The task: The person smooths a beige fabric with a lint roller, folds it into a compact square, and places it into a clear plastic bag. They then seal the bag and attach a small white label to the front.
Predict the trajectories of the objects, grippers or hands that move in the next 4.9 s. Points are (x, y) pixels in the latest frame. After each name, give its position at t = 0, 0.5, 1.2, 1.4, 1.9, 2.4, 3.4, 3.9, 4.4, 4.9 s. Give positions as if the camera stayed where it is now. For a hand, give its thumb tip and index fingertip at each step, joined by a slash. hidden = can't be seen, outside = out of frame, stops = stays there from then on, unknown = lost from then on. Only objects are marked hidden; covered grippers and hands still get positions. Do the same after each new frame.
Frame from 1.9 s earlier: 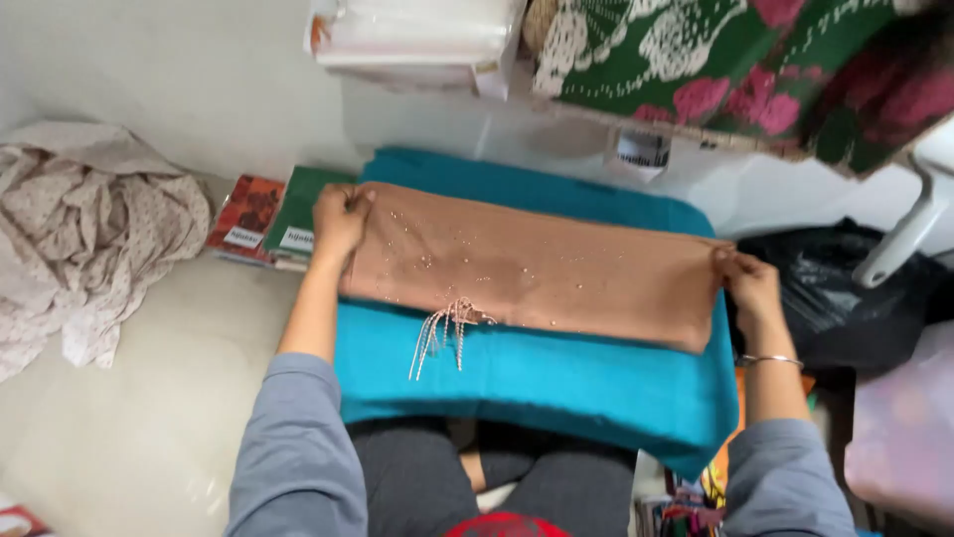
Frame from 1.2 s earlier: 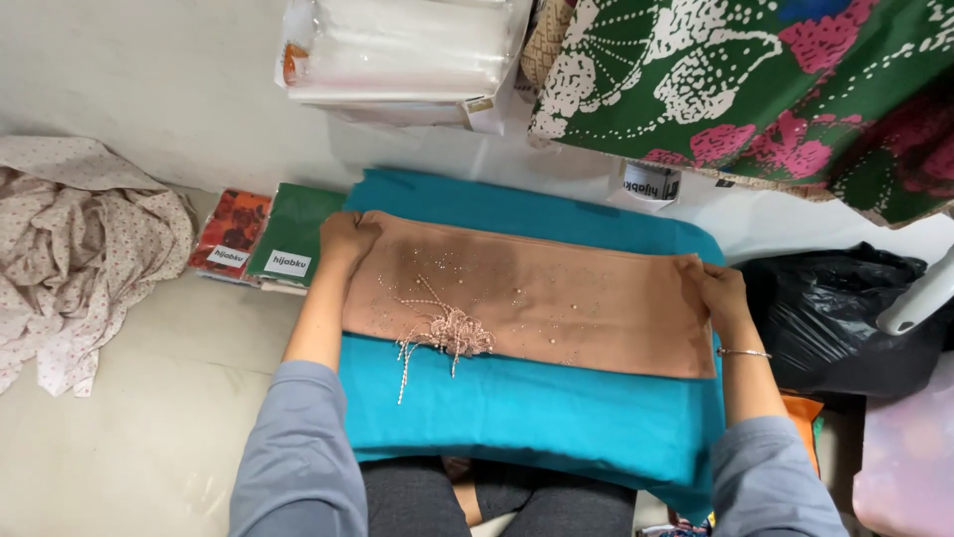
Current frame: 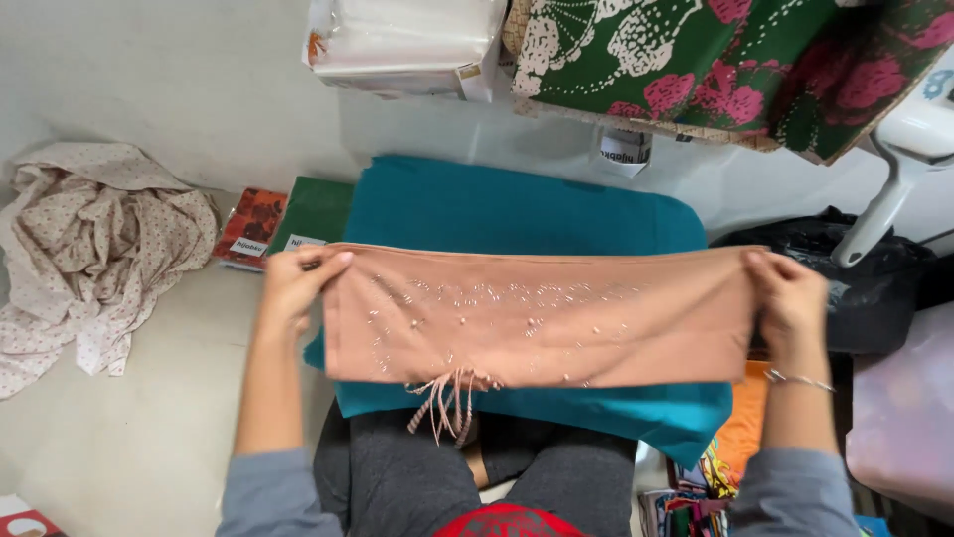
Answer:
beige beaded fabric: (537, 316) (525, 307) (519, 306) (512, 307) stops
white lint roller: (899, 175) (899, 175) (899, 175) (899, 175) (932, 169) (649, 322) (666, 277) (675, 317) (675, 351) (458, 295)
left hand: (345, 261)/(343, 257) (380, 262)/(376, 238) (483, 303)/(479, 267) (481, 305)/(472, 266) (480, 306)/(470, 269) (481, 303)/(474, 268) (480, 302)/(474, 268) (480, 303)/(470, 265) (478, 305)/(467, 265) (398, 282)/(394, 257)
right hand: (751, 261)/(753, 256) (670, 249)/(676, 230) (657, 284)/(673, 255) (860, 276)/(846, 263) (891, 239)/(948, 207) (658, 368)/(662, 333) (669, 309)/(678, 281) (672, 357)/(691, 327) (674, 398)/(693, 367) (483, 330)/(474, 292)

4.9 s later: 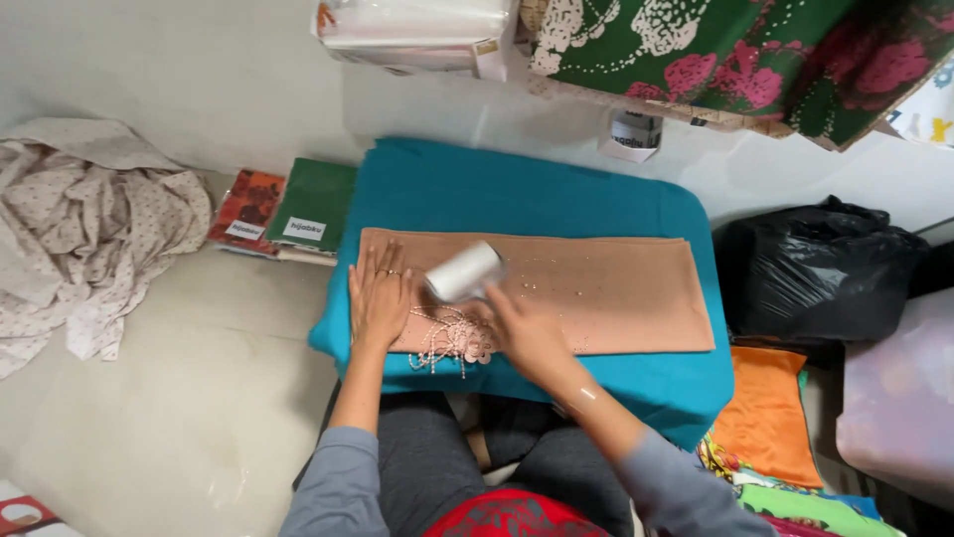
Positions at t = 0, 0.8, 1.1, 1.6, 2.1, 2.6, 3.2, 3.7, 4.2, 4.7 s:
beige beaded fabric: (531, 294) (531, 294) (531, 294) (531, 294) (531, 294) (536, 296) (548, 287) (538, 253) (521, 288) (517, 288)
white lint roller: (474, 285) (585, 264) (612, 322) (663, 298) (678, 265) (683, 210) (683, 210) (683, 210) (683, 210) (691, 206)
left hand: (407, 272)/(403, 246) (426, 281)/(402, 250) (422, 280)/(399, 248) (421, 283)/(399, 250) (423, 284)/(402, 249) (405, 253)/(409, 232) (383, 233)/(383, 222) (338, 295)/(354, 276) (420, 283)/(407, 253) (424, 289)/(412, 257)
right hand: (494, 321)/(487, 283) (594, 300)/(596, 271) (627, 366)/(629, 331) (664, 331)/(675, 299) (678, 302)/(688, 273) (646, 259)/(636, 232) (741, 259)/(738, 249) (740, 303)/(738, 293) (706, 239)/(720, 207) (698, 247)/(713, 223)

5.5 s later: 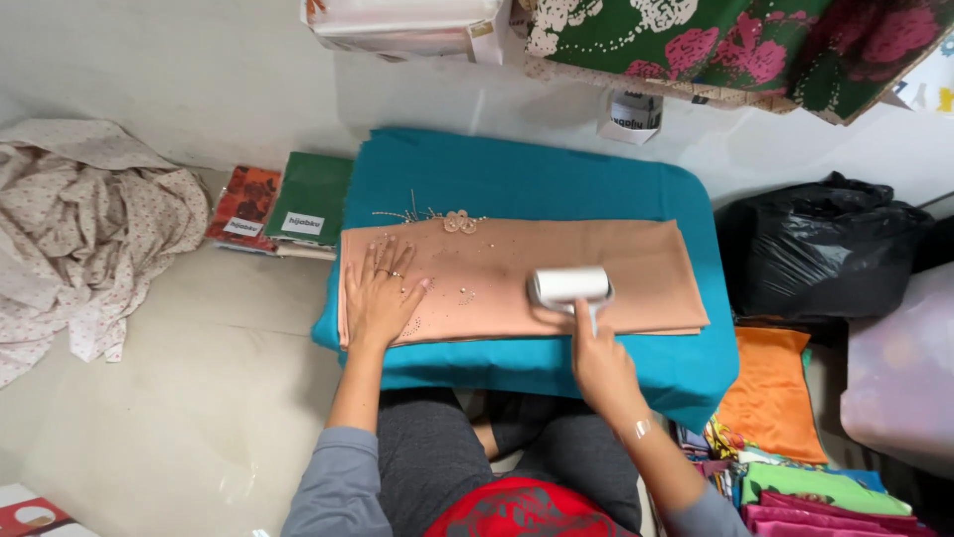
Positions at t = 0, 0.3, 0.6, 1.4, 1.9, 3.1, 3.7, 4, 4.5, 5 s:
white lint roller: (574, 300) (591, 259) (615, 292) (662, 305) (669, 296) (430, 270) (545, 235) (568, 319) (540, 327) (593, 296)
left hand: (428, 282)/(414, 249) (428, 282)/(412, 250) (425, 284)/(409, 249) (425, 283)/(407, 250) (423, 282)/(404, 249) (386, 290)/(386, 253) (400, 284)/(383, 252) (400, 283)/(382, 251) (407, 285)/(378, 251) (528, 297)/(516, 260)
right hand: (586, 342)/(581, 302) (598, 290)/(598, 258) (616, 329)/(621, 293) (656, 338)/(669, 313) (661, 330)/(672, 300) (461, 297)/(449, 276) (548, 263)/(554, 244) (578, 361)/(585, 333) (573, 353)/(559, 332) (609, 340)/(606, 302)

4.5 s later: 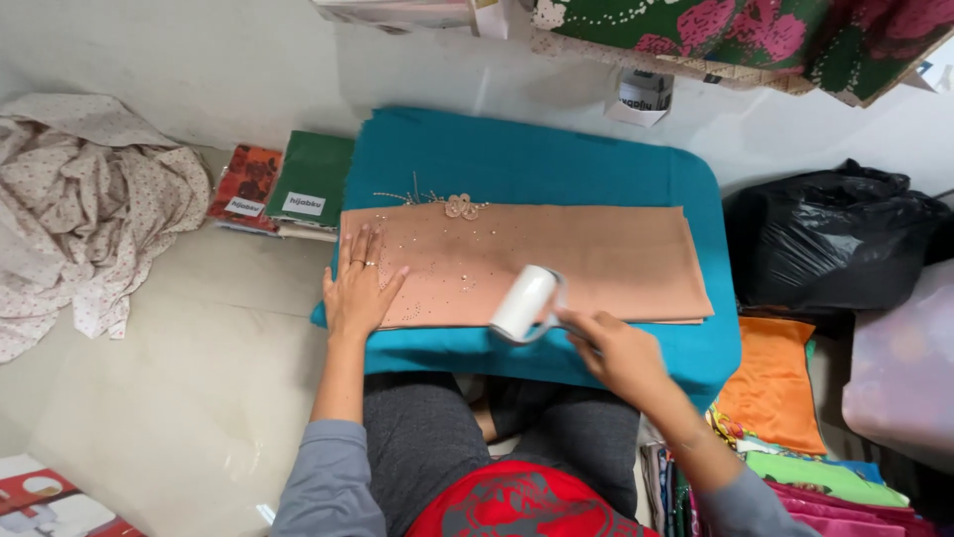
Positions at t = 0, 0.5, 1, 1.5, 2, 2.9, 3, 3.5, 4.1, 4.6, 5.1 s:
white lint roller: (541, 310) (601, 278) (611, 278) (695, 224) (707, 286) (691, 245) (687, 238) (786, 299) outside (862, 198) (862, 198)
left hand: (408, 268)/(379, 233) (530, 282)/(519, 245) (531, 289)/(515, 247) (531, 290)/(516, 248) (529, 292)/(515, 249) (524, 291)/(510, 246) (523, 291)/(509, 246) (524, 291)/(509, 246) (526, 294)/(510, 250) (528, 293)/(515, 253) (511, 230)/(504, 219)
right hand: (574, 337)/(560, 317) (611, 325)/(608, 287) (611, 330)/(613, 289) (680, 261)/(691, 235) (689, 332)/(699, 300) (683, 289)/(698, 257) (681, 280)/(699, 250) (783, 374)/(789, 340) (914, 138)/outside (746, 272)/(758, 265) (598, 346)/(584, 330)

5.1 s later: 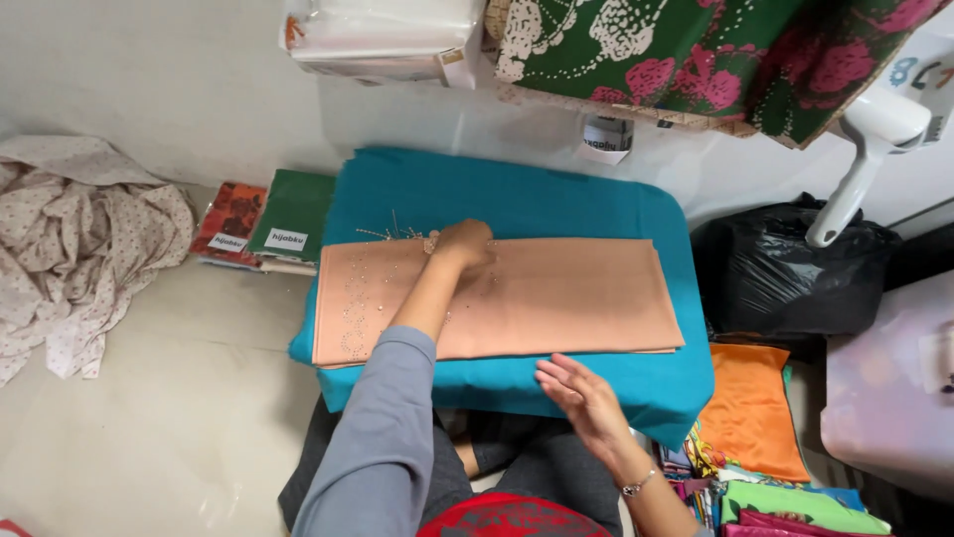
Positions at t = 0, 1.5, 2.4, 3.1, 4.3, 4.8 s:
beige beaded fabric: (498, 300) (426, 293) (401, 300) (404, 300) (487, 333) (538, 223)
left hand: (485, 260)/(479, 249) (365, 286)/(385, 276) (332, 301)/(320, 285) (323, 300)/(307, 292) (430, 309)/(435, 299) (476, 234)/(505, 212)
right hand: (566, 374)/(554, 359) (508, 310)/(506, 247) (479, 346)/(498, 290) (479, 248)/(486, 234) (592, 305)/(565, 293) (591, 260)/(577, 239)

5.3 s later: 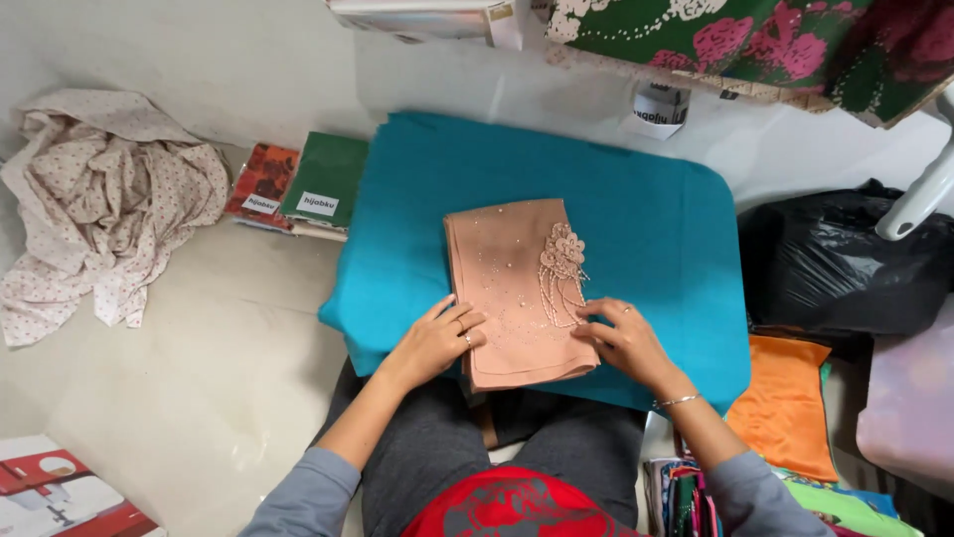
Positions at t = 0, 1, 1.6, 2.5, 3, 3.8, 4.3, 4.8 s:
beige beaded fabric: (520, 294) (588, 265) (648, 265) (578, 280) (534, 312) (537, 262) (525, 268) (523, 269)
left hand: (467, 344)/(478, 337) (516, 178)/(528, 172) (621, 226)/(590, 191) (557, 233)/(564, 246) (484, 386)/(515, 371) (488, 266)/(478, 242) (483, 251)/(463, 237) (490, 252)/(489, 212)
right hand: (588, 335)/(577, 333) (669, 257)/(656, 236) (703, 249)/(711, 232) (646, 266)/(649, 260) (592, 364)/(586, 361) (591, 258)/(586, 256) (581, 252)/(584, 263) (557, 242)/(569, 236)

